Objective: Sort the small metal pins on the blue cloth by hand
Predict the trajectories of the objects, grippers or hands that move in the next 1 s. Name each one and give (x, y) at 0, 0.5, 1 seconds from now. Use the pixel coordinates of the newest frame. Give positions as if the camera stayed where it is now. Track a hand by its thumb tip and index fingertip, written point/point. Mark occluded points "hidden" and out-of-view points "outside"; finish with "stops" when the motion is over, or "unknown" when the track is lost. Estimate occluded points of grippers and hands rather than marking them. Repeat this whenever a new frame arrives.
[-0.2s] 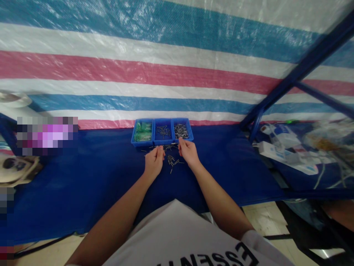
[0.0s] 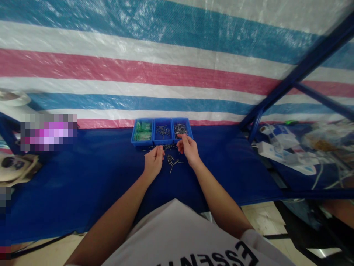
right hand: (182, 133)/(177, 137) (183, 150)/(179, 148) (182, 152)/(180, 152)

